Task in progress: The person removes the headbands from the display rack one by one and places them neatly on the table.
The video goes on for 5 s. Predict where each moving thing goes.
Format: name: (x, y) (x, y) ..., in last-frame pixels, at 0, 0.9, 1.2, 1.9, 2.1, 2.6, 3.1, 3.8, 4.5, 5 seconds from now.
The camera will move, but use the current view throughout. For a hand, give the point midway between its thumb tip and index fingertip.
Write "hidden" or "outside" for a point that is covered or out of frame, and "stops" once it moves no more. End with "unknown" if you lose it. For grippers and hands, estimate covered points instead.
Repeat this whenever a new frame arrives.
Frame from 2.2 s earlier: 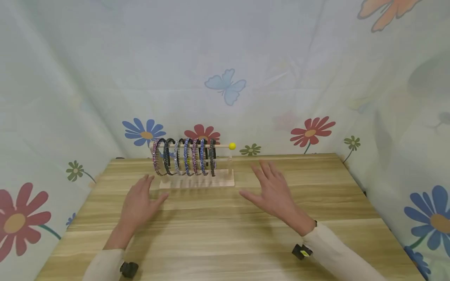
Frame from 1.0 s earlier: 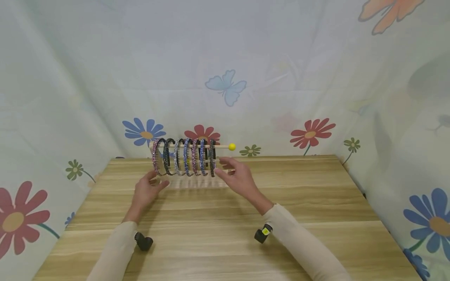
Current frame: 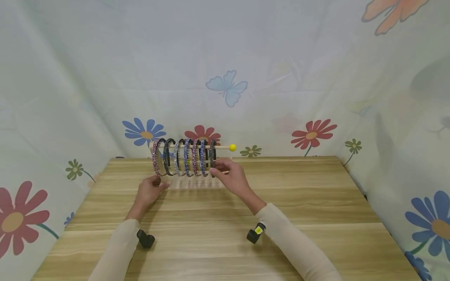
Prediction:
black headband with gray rhinestones: (213, 158) (216, 153) (219, 150) (225, 144) (228, 141) (239, 139) (257, 140) (293, 147) (315, 155) (322, 163)
right hand: (208, 166) (214, 163) (216, 161) (223, 154) (227, 151) (238, 148) (252, 147) (279, 147) (296, 150) (301, 156)

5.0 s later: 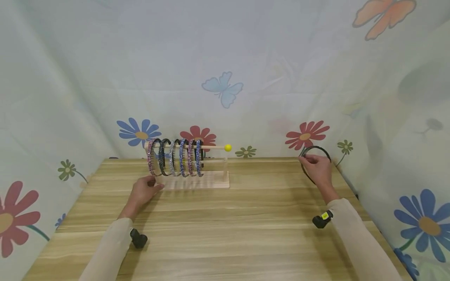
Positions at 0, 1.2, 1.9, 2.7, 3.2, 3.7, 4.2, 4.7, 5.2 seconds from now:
black headband with gray rhinestones: (316, 163) (322, 174) (321, 177) stops
right hand: (295, 157) (301, 170) (300, 170) (303, 161) (288, 150) (259, 147) (234, 150) (210, 160) (199, 162)

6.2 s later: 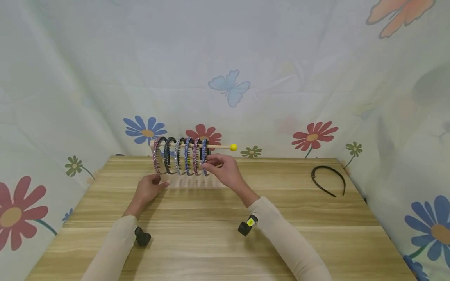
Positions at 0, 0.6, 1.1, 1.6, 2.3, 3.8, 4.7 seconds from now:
black headband with blue rhinestones: (205, 156) (210, 152) (215, 146) (222, 142) (240, 140) (284, 160) (294, 171)
right hand: (201, 162) (206, 158) (210, 152) (216, 149) (233, 145) (267, 153) (274, 162)

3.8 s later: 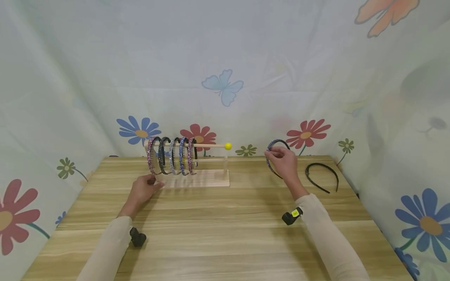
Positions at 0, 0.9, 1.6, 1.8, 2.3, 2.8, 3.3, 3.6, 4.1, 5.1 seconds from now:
black headband with blue rhinestones: (278, 158) (288, 168) (289, 173) stops
right hand: (261, 151) (268, 161) (269, 165) (269, 166) (270, 164) (265, 152) (251, 146) (237, 148) (214, 153) (188, 159)

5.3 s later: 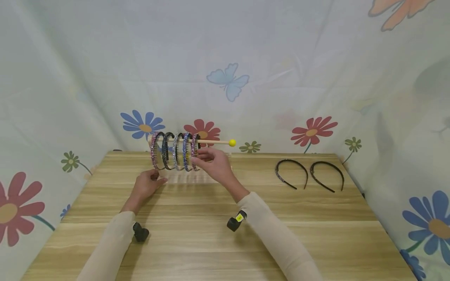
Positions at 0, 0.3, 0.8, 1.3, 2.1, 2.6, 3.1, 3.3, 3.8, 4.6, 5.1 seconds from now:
black headband with pink rhinestones: (195, 152) (195, 152) (197, 152) (200, 147) (209, 140) (219, 135) (231, 133) (235, 134) (245, 139) (254, 154) (253, 161)
right hand: (191, 156) (190, 156) (193, 156) (197, 151) (206, 145) (216, 141) (227, 138) (230, 138) (237, 140) (240, 148) (238, 153)

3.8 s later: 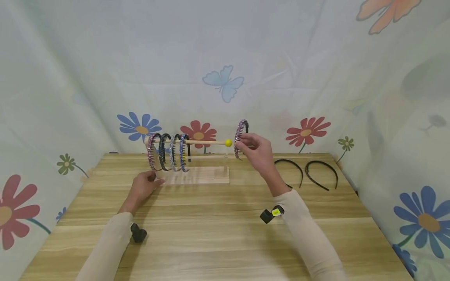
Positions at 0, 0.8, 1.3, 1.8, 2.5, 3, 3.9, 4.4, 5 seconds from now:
black headband with pink rhinestones: (241, 139) (250, 153) (249, 161) (250, 165) (251, 169) (251, 170) stops
right hand: (233, 140) (236, 148) (234, 154) (232, 156) (233, 160) (233, 161) (239, 151) (240, 146) (213, 149)

